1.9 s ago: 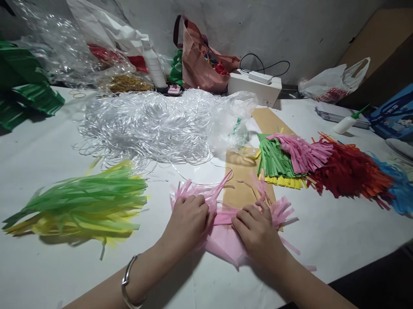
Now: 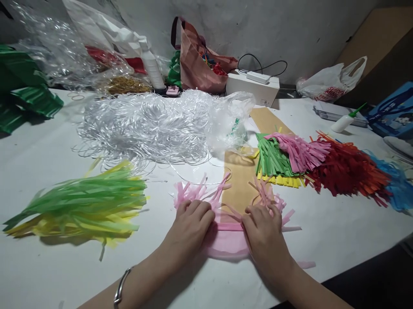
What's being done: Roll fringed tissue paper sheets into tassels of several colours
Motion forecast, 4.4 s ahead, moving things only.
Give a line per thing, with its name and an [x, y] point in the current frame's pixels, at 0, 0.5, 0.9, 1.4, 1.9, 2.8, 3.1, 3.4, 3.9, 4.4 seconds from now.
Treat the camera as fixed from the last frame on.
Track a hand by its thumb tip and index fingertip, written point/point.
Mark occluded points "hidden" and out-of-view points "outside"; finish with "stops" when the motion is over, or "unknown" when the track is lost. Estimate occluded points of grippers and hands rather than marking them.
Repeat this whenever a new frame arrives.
pink fringed tissue paper sheet: [229, 227] [223, 226] [222, 226] [226, 228] [228, 226] [234, 199] [264, 177] [300, 161] [384, 197] [351, 306]
pink fringed tissue paper sheet: [228, 245] [228, 245] [228, 245] [228, 245] [228, 245] [238, 236] [242, 234] [243, 238] [248, 234] [259, 177]
left hand: [209, 219]/[211, 225] [214, 227]/[215, 233] [211, 225]/[217, 230] [208, 226]/[214, 226] [212, 219]/[213, 224] [224, 242]/[224, 246] [220, 238]/[232, 230] [217, 235]/[233, 223] [223, 225]/[235, 223] outside
right hand: [248, 220]/[242, 224] [230, 229]/[232, 238] [231, 230]/[231, 237] [246, 230]/[239, 238] [244, 224]/[240, 230] [245, 195]/[243, 202] [271, 173]/[269, 177] [313, 159]/[308, 162] [410, 200]/[404, 194] outside/[346, 308]

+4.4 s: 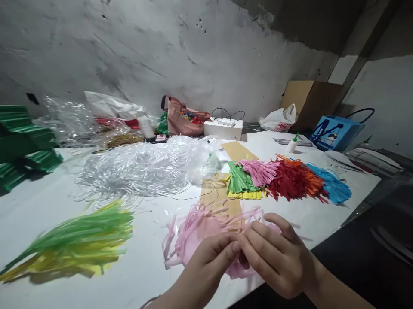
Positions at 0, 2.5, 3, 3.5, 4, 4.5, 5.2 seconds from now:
pink fringed tissue paper sheet: [241, 240] hidden hidden [233, 226] [211, 246] [211, 252] [213, 256]
left hand: [243, 243]/[249, 255] [211, 163]/[209, 160] [210, 161]/[208, 159] [212, 207]/[214, 207] [204, 242]/[207, 244] [204, 250]/[207, 251] [209, 254]/[213, 259]

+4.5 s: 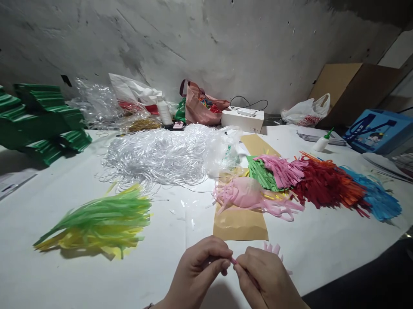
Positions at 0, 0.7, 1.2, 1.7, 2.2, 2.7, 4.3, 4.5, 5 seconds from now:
pink fringed tissue paper sheet: [234, 261] [237, 266] [237, 269] [238, 271] [237, 265] [234, 266] [91, 199] stops
left hand: [228, 259]/[232, 262] [234, 266]/[238, 271] [235, 267]/[236, 274] [237, 273]/[238, 276] [227, 263]/[232, 272] [218, 264]/[227, 273] [105, 222]/[109, 209] [217, 210]/[229, 202] [243, 203]/[252, 190]
right hand: [240, 264]/[239, 282] [241, 266]/[239, 282] [241, 271]/[241, 288] [244, 269]/[242, 284] [243, 266]/[241, 280] [239, 267]/[237, 279] [268, 234]/[262, 221] [262, 200]/[257, 193] [251, 198]/[246, 196]

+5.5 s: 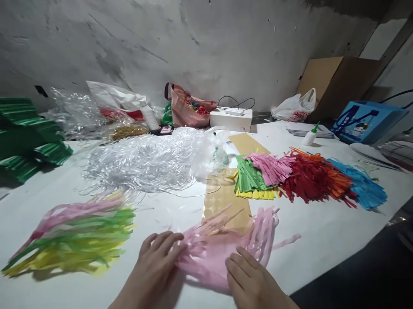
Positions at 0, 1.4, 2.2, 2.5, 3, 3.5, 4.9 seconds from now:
pink fringed tissue paper sheet: [216, 256] [223, 277] [219, 265] [221, 265] [221, 265] [225, 263] [224, 273]
left hand: [172, 253]/[187, 246] [207, 307]/outside [205, 265]/[206, 277] [203, 265]/[204, 279] [203, 263]/[203, 277] [206, 278]/[218, 278] [211, 287]/[218, 297]
right hand: [241, 273]/[227, 276] [241, 305]/[237, 296] [240, 263]/[239, 255] [247, 266]/[239, 247] [246, 259]/[236, 245] [247, 259]/[236, 240] [252, 297]/[236, 293]

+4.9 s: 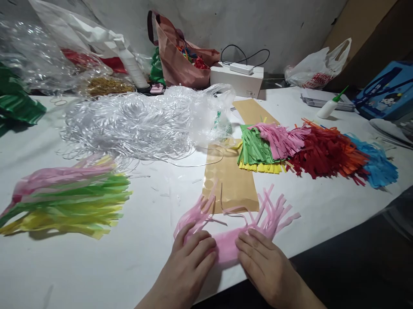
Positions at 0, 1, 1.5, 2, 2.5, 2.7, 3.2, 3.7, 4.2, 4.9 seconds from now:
pink fringed tissue paper sheet: [226, 245] [219, 242] [215, 242] [220, 245] [221, 243] [222, 242] [217, 242] [219, 245] [223, 243] [220, 240]
left hand: [211, 251]/[219, 259] [198, 239]/[199, 252] [199, 235]/[204, 241] [207, 251]/[213, 256] [201, 243]/[205, 251] [200, 239]/[204, 247] [206, 244]/[217, 249] [201, 246]/[209, 252] [201, 237]/[206, 246] [214, 235]/[214, 247]
right hand: [252, 260]/[236, 256] [236, 225]/[241, 237] [236, 244]/[225, 246] [236, 243]/[233, 251] [241, 231]/[241, 240] [241, 228]/[242, 237] [226, 243]/[222, 251] [239, 242]/[234, 250] [245, 239]/[240, 246] [229, 241]/[223, 245]

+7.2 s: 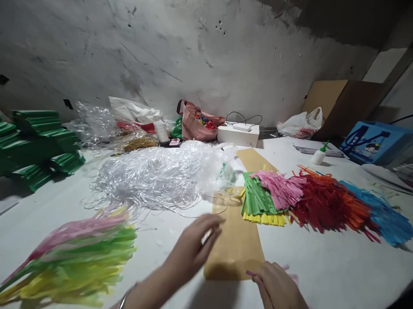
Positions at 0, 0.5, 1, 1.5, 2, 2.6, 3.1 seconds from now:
pink fringed tissue paper sheet: [253, 274] [252, 263] [252, 254] [252, 246] [233, 292] outside outside
left hand: [218, 226]/[225, 224] [221, 179]/[219, 175] [220, 176]/[217, 173] [229, 180]/[226, 181] [227, 290]/[228, 290] [221, 308]/outside outside

